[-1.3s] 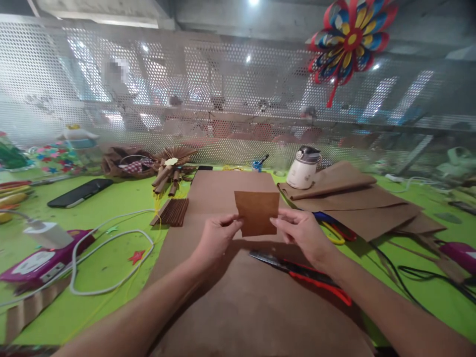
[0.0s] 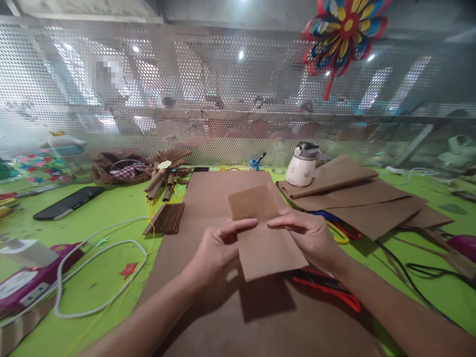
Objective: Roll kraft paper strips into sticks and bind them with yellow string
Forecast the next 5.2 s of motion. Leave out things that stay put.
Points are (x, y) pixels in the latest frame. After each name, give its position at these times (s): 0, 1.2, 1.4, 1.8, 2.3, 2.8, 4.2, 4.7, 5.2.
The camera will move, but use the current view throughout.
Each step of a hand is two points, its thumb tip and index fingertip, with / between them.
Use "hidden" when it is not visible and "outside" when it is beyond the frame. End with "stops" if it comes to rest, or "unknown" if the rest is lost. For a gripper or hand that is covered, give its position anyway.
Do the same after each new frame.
small kraft paper piece: (263, 232) (256, 220) (257, 220) (258, 223) (258, 225) (258, 230) (256, 227) (253, 222) (253, 240)
left hand: (259, 244)/(258, 225) (252, 229)/(231, 205) (252, 227)/(234, 206) (253, 231)/(243, 217) (253, 232)/(247, 221) (262, 242)/(259, 262) (262, 243)/(256, 262) (256, 241)/(257, 255) (252, 236)/(247, 241)
right hand: (278, 230)/(270, 227) (269, 232)/(271, 229) (271, 229)/(276, 198) (272, 224)/(269, 233) (274, 226)/(275, 240) (271, 228)/(283, 243) (263, 239)/(272, 250) (268, 233)/(276, 245) (272, 246)/(279, 255)

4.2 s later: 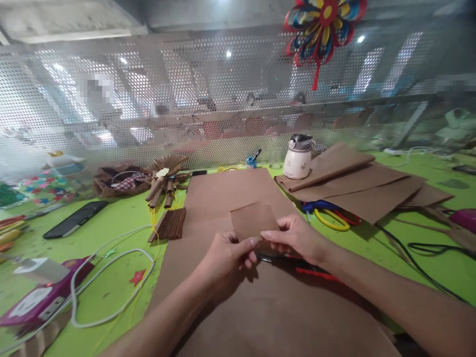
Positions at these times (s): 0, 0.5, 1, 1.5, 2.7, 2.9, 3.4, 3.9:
small kraft paper piece: (254, 224) (252, 220) (253, 237) (268, 248) (269, 250) (269, 251) (268, 251) (279, 261)
orange and black utility knife: (303, 268) (303, 268) (303, 268) (318, 243) (358, 268) (357, 265) (357, 267) (342, 261)
left hand: (261, 239)/(257, 257) (256, 238)/(258, 251) (252, 233)/(247, 238) (257, 242)/(255, 245) (260, 243)/(256, 244) (259, 243)/(256, 244) (259, 243)/(254, 244) (276, 251)/(268, 259)
right hand: (262, 234)/(272, 245) (266, 228)/(276, 239) (272, 241)/(280, 249) (328, 255)/(321, 248) (387, 285)/(368, 269) (387, 281)/(368, 266) (384, 282)/(368, 267) (361, 270)/(342, 257)

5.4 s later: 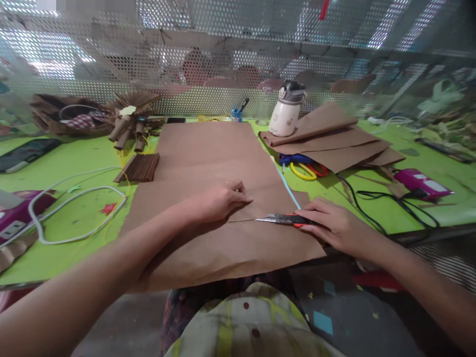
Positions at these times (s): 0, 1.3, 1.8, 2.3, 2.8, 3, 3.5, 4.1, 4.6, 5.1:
orange and black utility knife: (289, 220) (284, 219) (287, 233) (290, 232) (289, 228) (291, 229) (289, 225) (286, 227) (275, 225) (268, 225)
right hand: (307, 228)/(294, 217) (294, 226)/(281, 219) (297, 243)/(287, 229) (299, 239)/(289, 229) (295, 233)/(285, 225) (300, 237)/(289, 227) (295, 230)/(286, 224) (293, 234)/(280, 223) (281, 231)/(270, 222) (276, 232)/(267, 225)

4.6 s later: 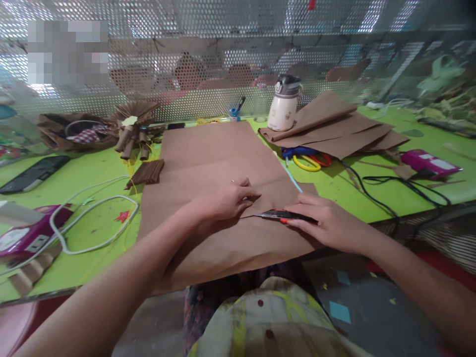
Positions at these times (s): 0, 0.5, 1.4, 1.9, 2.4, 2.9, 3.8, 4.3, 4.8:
small kraft paper piece: (257, 206) (256, 206) (254, 203) (253, 203) (244, 192) (243, 192) (236, 193) (232, 198) (233, 200)
orange and black utility knife: (285, 216) (278, 217) (269, 162) (257, 156) (257, 156) (257, 156) (257, 156) (257, 156) (274, 165)
left hand: (253, 202)/(262, 198) (252, 202)/(263, 199) (249, 203)/(249, 204) (242, 195)/(243, 190) (241, 180)/(232, 189) (239, 176)/(233, 187) (236, 172)/(227, 184) (236, 175)/(230, 187) (237, 180)/(229, 190)
right hand: (291, 221)/(279, 214) (286, 223)/(277, 218) (275, 161)/(275, 149) (259, 200)/(260, 192) (248, 176)/(259, 182) (252, 169)/(246, 174) (254, 162)/(259, 170) (276, 137)/(274, 148) (273, 166)/(274, 161)

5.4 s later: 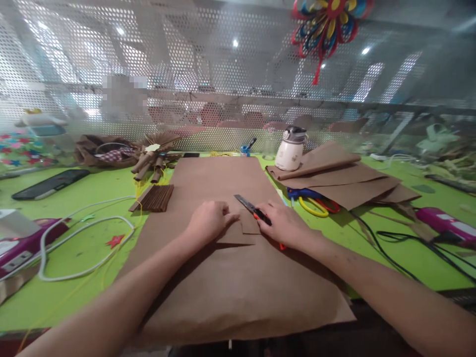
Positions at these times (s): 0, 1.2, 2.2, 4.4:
small kraft paper piece: (234, 234) (252, 232) (250, 234) (257, 244)
left hand: (239, 214)/(225, 222) (250, 216)/(246, 212) (251, 213)/(254, 230) (256, 220)/(261, 241)
right hand: (261, 219)/(256, 212) (259, 215)/(258, 213) (261, 222)/(256, 223) (264, 222)/(263, 224)

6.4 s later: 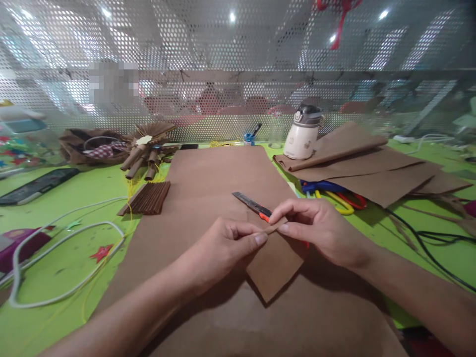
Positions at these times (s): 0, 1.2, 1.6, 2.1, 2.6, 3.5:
small kraft paper piece: (274, 263) (276, 267) (276, 264) (277, 266) (277, 267) (283, 246)
left hand: (272, 236)/(264, 260) (274, 241)/(262, 268) (274, 240)/(261, 266) (277, 242)/(264, 266) (274, 241)/(263, 270) (269, 233)/(273, 258)
right hand: (278, 229)/(272, 226) (269, 232)/(273, 240) (274, 227)/(279, 236) (269, 236)/(274, 240) (271, 228)/(276, 239) (280, 206)/(281, 215)

